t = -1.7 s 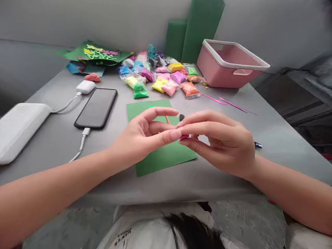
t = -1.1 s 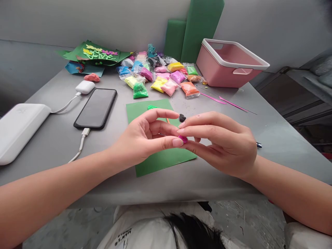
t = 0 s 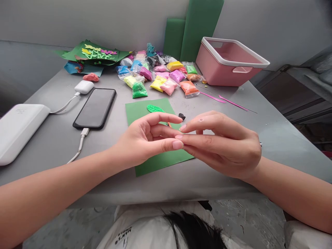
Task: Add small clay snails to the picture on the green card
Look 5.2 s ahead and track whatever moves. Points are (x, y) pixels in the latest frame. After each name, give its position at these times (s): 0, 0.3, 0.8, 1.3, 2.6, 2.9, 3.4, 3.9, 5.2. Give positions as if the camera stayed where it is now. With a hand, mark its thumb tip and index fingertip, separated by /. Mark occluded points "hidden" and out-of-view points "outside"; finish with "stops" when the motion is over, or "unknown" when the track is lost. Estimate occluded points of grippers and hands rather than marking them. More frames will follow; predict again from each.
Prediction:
magenta clay snail shell: (183, 142) (183, 143) (185, 145) hidden (183, 140) (178, 136) (179, 135) hidden (137, 129)
left hand: (188, 148)/(181, 124) (187, 148)/(180, 124) (187, 145)/(184, 125) (188, 144)/(186, 125) (186, 134)/(181, 124) (184, 127)/(177, 122) (184, 132)/(178, 123) (141, 102)/(143, 104) (139, 126)/(140, 128)
right hand: (183, 141)/(177, 145) (181, 140)/(174, 144) (180, 143)/(175, 146) (184, 142)/(176, 148) (180, 142)/(176, 140) (176, 146)/(174, 135) (179, 138)/(175, 140) (189, 132)/(185, 131) (188, 131)/(182, 139)

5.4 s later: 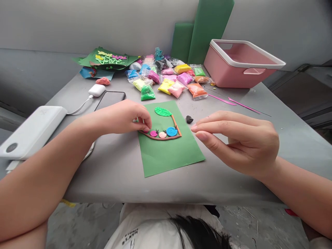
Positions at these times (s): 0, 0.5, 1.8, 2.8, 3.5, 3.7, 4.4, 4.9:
magenta clay snail shell: (145, 130) (146, 129) hidden hidden hidden hidden (146, 129) (156, 127)
black clay lump: (189, 120) (189, 120) (185, 125) (185, 129) (198, 150) (195, 124) (194, 118) (194, 118)
left hand: (149, 129)/(148, 132) (149, 126)/(144, 127) (181, 132)/(175, 118) (193, 137)/(185, 128) (202, 156)/(201, 144) (195, 127)/(196, 125) (147, 118)/(149, 117) (150, 129)/(151, 125)
right hand: (199, 133)/(192, 139) (197, 133)/(193, 140) (191, 128)/(183, 127) (204, 130)/(192, 131) (235, 89)/(227, 90) (210, 101)/(216, 101) (221, 85)/(218, 89) (181, 97)/(182, 109)

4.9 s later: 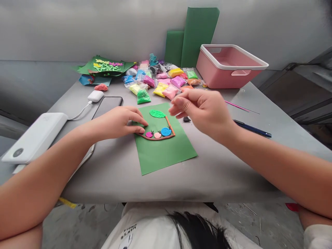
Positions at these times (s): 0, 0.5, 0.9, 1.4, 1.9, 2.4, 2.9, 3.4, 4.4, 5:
magenta clay snail shell: (151, 128) (163, 124) (176, 120) (171, 129) (174, 132) (176, 135) (175, 134) (176, 136) (179, 136) (179, 137)
left hand: (146, 131)/(147, 127) (152, 119)/(148, 116) (182, 117)/(176, 117) (182, 135)/(176, 129) (183, 137)/(177, 131) (184, 141)/(176, 127) (181, 139)/(173, 128) (184, 139)/(172, 124) (181, 135)/(177, 128) (180, 134)/(175, 129)
right hand: (170, 101)/(173, 111) (184, 109)/(181, 109) (190, 112)/(185, 115) (179, 129)/(180, 125) (181, 132)/(177, 129) (183, 138)/(175, 138) (180, 142)/(175, 133) (179, 140)/(178, 138) (179, 140)/(172, 135) (182, 140)/(175, 140)

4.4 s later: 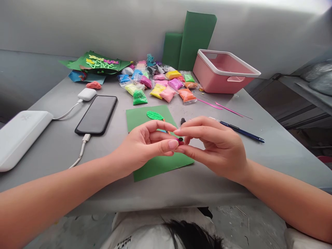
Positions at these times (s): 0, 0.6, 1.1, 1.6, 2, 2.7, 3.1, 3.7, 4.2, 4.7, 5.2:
magenta clay snail shell: (179, 141) (180, 143) (174, 137) (173, 133) (175, 136) (172, 131) (171, 130) (168, 124) (146, 99) (148, 104) (149, 104)
black clay lump: (183, 121) (183, 121) (183, 121) (181, 123) hidden hidden hidden hidden (156, 133) (154, 131) (162, 122)
left hand: (182, 141)/(176, 133) (181, 140)/(175, 133) (184, 142)/(173, 131) (178, 134)/(169, 123) (183, 140)/(172, 126) (176, 131)/(167, 123) (175, 130)/(166, 122) (171, 122)/(160, 117) (147, 97)/(138, 96) (149, 101)/(140, 99) (151, 102)/(141, 99)
right hand: (179, 146)/(172, 140) (182, 145)/(176, 146) (192, 115)/(191, 116) (183, 126)/(182, 125) (180, 137)/(176, 135) (192, 115)/(186, 124) (181, 128)/(181, 126) (178, 121)/(178, 124) (171, 120)/(170, 121) (157, 128)/(154, 129) (155, 128)/(153, 128)

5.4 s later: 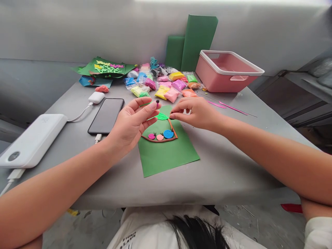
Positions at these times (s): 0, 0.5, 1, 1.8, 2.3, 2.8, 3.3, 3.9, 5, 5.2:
magenta clay snail shell: (158, 106) (176, 125) (176, 127) (176, 128) (177, 128) (177, 129) (177, 129) (176, 128) (179, 130) (180, 132)
black clay lump: (171, 118) (190, 115) stops
left hand: (160, 103)/(150, 101) (178, 122)/(167, 117) (179, 126)/(169, 120) (179, 126)/(169, 121) (180, 126)/(170, 121) (180, 127)/(170, 122) (180, 127)/(170, 121) (181, 128)/(170, 122) (181, 130)/(174, 121) (183, 131)/(175, 122)
right hand: (169, 116)/(171, 118) (195, 103)/(193, 104) (186, 124)/(191, 123) (187, 127)/(187, 129) (188, 126)/(186, 130) (187, 128)/(185, 133) (184, 132)/(183, 136) (185, 131)/(182, 133) (187, 135)/(181, 132) (187, 136)/(180, 131)

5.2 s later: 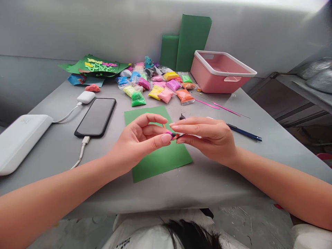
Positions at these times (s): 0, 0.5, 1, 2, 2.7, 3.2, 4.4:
magenta clay snail shell: (170, 135) (169, 132) (169, 131) (168, 130) (173, 142) (174, 164) (176, 162)
tiny black clay strip: (177, 137) (178, 134) (179, 130) (180, 148) (177, 147) (178, 148) (174, 140)
left hand: (173, 134)/(165, 124) (173, 133)/(164, 122) (171, 130)/(163, 120) (171, 129)/(162, 120) (177, 144)/(169, 135) (171, 163)/(176, 167) (175, 136)/(165, 130)
right hand: (178, 139)/(171, 133) (181, 134)/(175, 137) (182, 131)/(174, 130) (182, 131)/(178, 130) (179, 147)/(179, 150) (179, 148)/(179, 149) (177, 144)/(173, 144)

